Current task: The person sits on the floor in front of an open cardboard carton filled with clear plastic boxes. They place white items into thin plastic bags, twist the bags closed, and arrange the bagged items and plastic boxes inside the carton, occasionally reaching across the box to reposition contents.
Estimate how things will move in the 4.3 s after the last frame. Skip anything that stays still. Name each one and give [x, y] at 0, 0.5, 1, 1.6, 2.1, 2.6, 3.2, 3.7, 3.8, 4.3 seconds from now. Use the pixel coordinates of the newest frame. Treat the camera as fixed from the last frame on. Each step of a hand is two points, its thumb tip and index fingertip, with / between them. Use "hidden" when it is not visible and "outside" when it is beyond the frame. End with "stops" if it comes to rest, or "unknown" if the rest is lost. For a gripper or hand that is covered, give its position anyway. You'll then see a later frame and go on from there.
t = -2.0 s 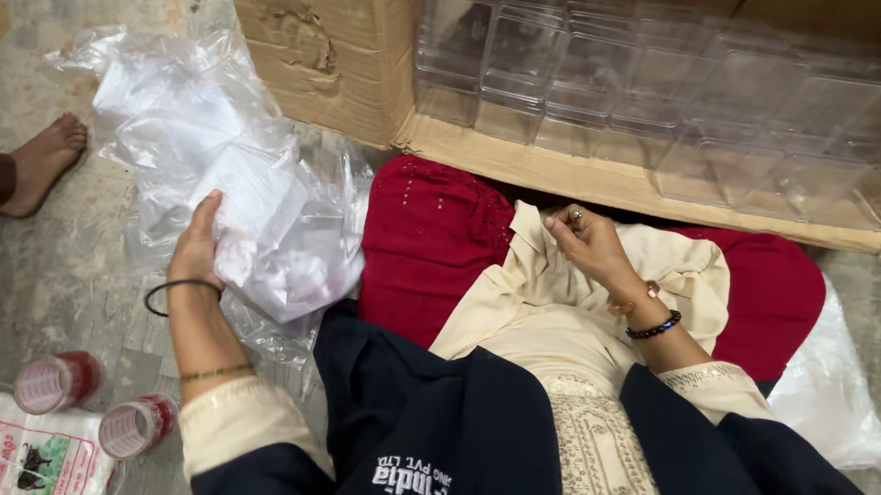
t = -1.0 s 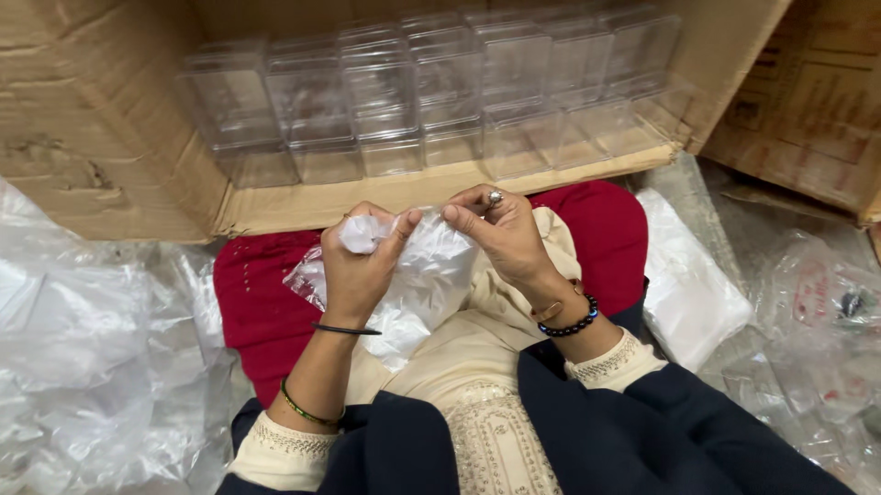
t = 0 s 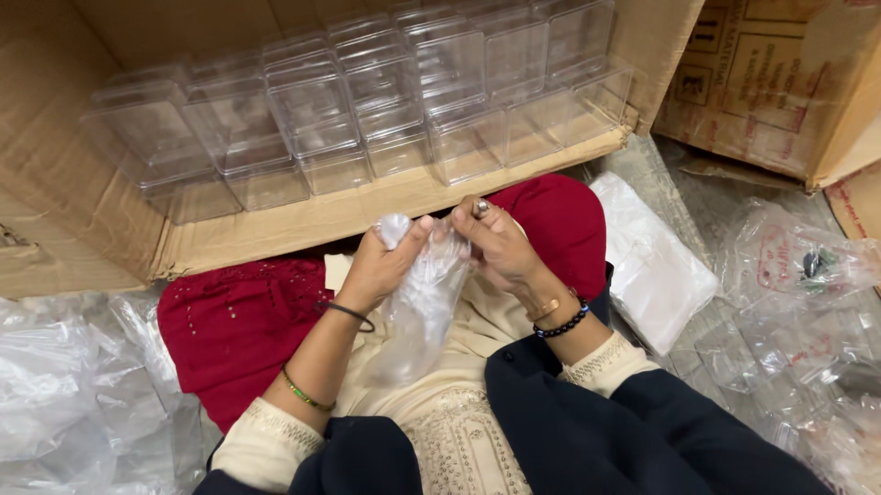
bunch of thin plastic bags: [417, 302] [337, 266] [384, 299] [446, 251] [437, 259] [398, 343] [34, 473] [238, 368] [288, 338] [346, 313]
single thin plastic bag: hidden [472, 223] [478, 256] [436, 152] [444, 168] [447, 304] [94, 421] [3, 413] stops
clear plastic box: [465, 144] [465, 144] [465, 144] [465, 144] [463, 169] [426, 311] [94, 421] [3, 413] stops
clear plastic box: [530, 131] [530, 131] [530, 131] [530, 131] [530, 131] [530, 131] [523, 126] [373, 168] stops
left hand: [427, 220]/[423, 243] [365, 179]/[372, 176] [426, 269]/[420, 273] [421, 140]/[435, 141] [418, 162]/[430, 159] [406, 301]/[422, 280] [84, 430]/[66, 408] [195, 267]/[228, 246] [253, 223]/[277, 205] [339, 221]/[334, 210]
right hand: [461, 213]/[459, 226] [521, 177]/[523, 185] [522, 219]/[521, 219] [500, 122]/[499, 123] [511, 145]/[503, 152] [434, 196]/[429, 197] [523, 157]/[526, 81] [381, 184]/[373, 114] [358, 178]/[357, 126] [386, 201]/[378, 202]

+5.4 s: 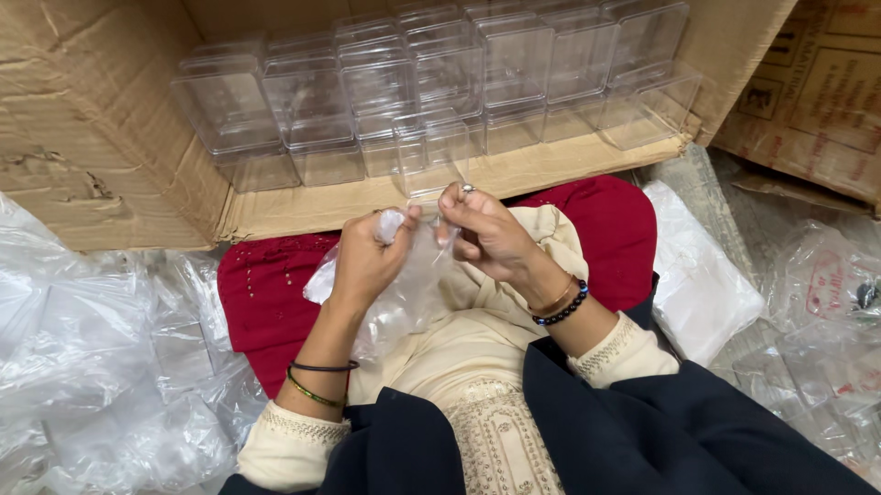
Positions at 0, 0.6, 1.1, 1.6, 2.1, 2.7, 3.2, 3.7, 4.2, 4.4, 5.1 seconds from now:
bunch of thin plastic bags: [392, 289] [439, 235] [386, 289] [153, 424] [239, 350] [394, 279] [402, 303] [371, 322] [437, 245] [392, 262] [147, 442]
single thin plastic bag: hidden [431, 167] [408, 260] [141, 370] [85, 345] [85, 345] [85, 345] [85, 345] [85, 345] [85, 345] hidden
single thin plastic bag: hidden hidden hidden hidden hidden hidden hidden [447, 275] [442, 203] [410, 227] [123, 380]
clear plastic box: [429, 162] [428, 156] [408, 254] [135, 370] [85, 345] [85, 345] [85, 345] [85, 345] [85, 345] [85, 345] hidden
clear plastic box: [647, 110] [647, 110] [647, 110] [645, 106] [437, 154] [434, 157] [434, 157] [434, 157] [438, 175] [413, 207] [119, 373]
left hand: [418, 218]/[417, 232] [387, 117]/[389, 125] [388, 233]/[401, 213] [136, 391]/[136, 374] [223, 249]/[236, 245] [387, 196]/[379, 184] [413, 207]/[415, 216] [364, 257]/[376, 253] [398, 153]/[405, 154] [379, 175]/[393, 173] [91, 381]/[90, 403]
right hand: [450, 208]/[451, 213] [459, 111]/[465, 134] [462, 175]/[447, 198] [608, 121]/[668, 61] [423, 171]/[451, 112] [437, 192]/[434, 193] [448, 199]/[446, 212] [510, 203]/[511, 203] [477, 141]/[461, 140] [476, 158]/[456, 155] [318, 102]/[319, 45]

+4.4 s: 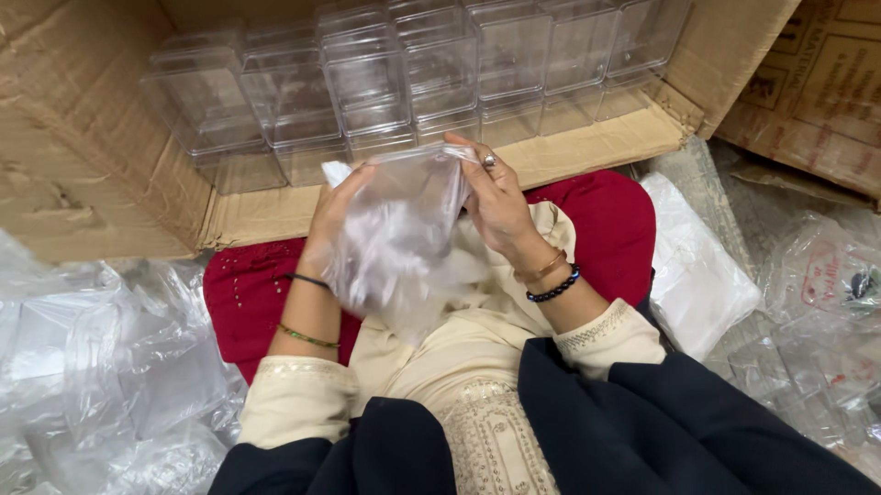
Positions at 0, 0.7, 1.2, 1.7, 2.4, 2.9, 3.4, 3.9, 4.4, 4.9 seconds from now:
bunch of thin plastic bags: [385, 261] [141, 447] [170, 419] [240, 386] [236, 390] [239, 391] [242, 388] [237, 391] [238, 398] [238, 389]
single thin plastic bag: [403, 227] [112, 387] [15, 371] hidden hidden hidden hidden hidden hidden hidden
clear plastic box: [406, 206] [108, 380] [15, 371] hidden hidden hidden hidden hidden hidden hidden
clear plastic box: [293, 107] [293, 107] [301, 93] [355, 170] stops
clear plastic box: hidden hidden hidden [299, 76] [443, 96] [419, 154] stops
clear plastic box: hidden hidden hidden hidden [283, 65] [299, 70] [264, 62] [274, 174] stops
clear plastic box: [204, 110] [204, 110] [204, 110] [204, 110] [204, 110] [204, 110] [204, 110] [220, 78] [244, 39] [557, 121]
left hand: [370, 173]/[384, 169] [80, 390]/[81, 410] [152, 365]/[145, 356] [296, 264]/[292, 279] [295, 266]/[292, 284] [299, 265]/[295, 283] [301, 265]/[297, 282] [300, 265]/[297, 283] [298, 267]/[294, 285] [293, 267]/[290, 284]
right hand: [470, 154]/[449, 151] [303, 96]/[302, 35] [318, 128]/[294, 50] [310, 161]/[295, 92] [446, 144]/[455, 73] [288, 97]/[273, 30] [275, 106]/[252, 5] [214, 115]/[204, 35] [304, 85]/outside [555, 151]/[577, 89]

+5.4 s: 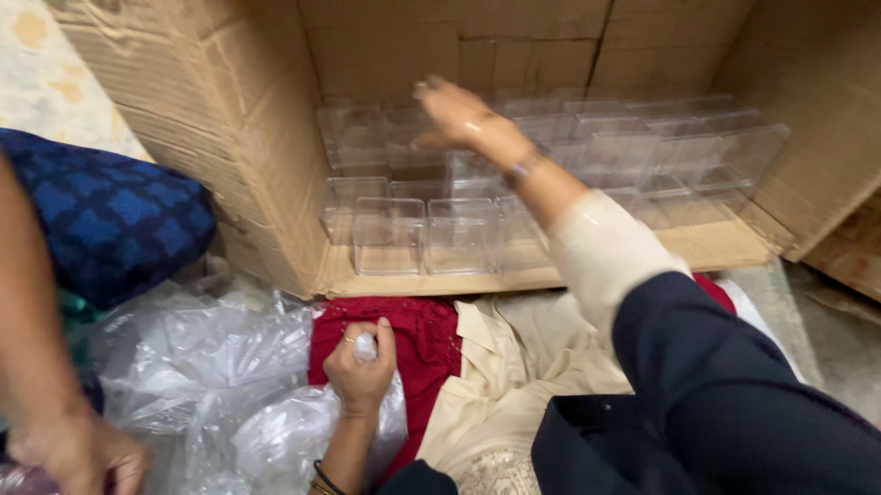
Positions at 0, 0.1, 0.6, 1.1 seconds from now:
bunch of thin plastic bags: [310, 433] [313, 430] [221, 199] [246, 106]
clear plastic box: [413, 138] [418, 136] [412, 95] [690, 221]
left hand: [381, 319]/[376, 334] [382, 320]/[377, 334] [339, 95]/[338, 92] [351, 126]/[326, 109]
right hand: [425, 148]/[427, 84] [414, 139]/[405, 85] [421, 120]/[415, 66] [712, 239]/[737, 180]

